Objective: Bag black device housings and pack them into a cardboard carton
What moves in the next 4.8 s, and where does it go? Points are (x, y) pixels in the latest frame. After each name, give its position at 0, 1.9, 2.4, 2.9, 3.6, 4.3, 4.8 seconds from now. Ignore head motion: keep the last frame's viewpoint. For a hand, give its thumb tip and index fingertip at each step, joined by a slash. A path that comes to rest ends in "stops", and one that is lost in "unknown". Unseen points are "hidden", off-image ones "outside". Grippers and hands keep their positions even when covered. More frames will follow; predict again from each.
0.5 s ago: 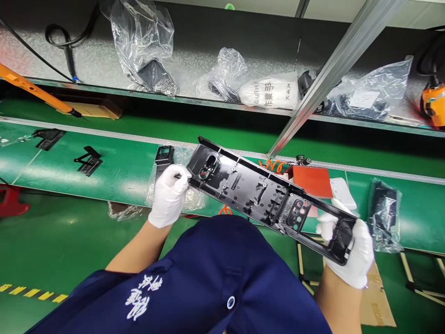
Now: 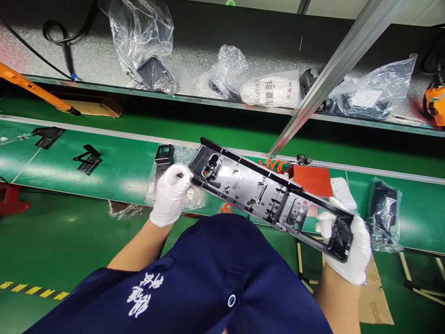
long black plastic device housing: (270, 199) (272, 224) (285, 212) (260, 193) (246, 189) (235, 187) (195, 190)
left hand: (193, 175)/(188, 179) (187, 169)/(187, 173) (203, 179)/(199, 183) (191, 170)/(191, 157) (188, 167)/(188, 163) unknown

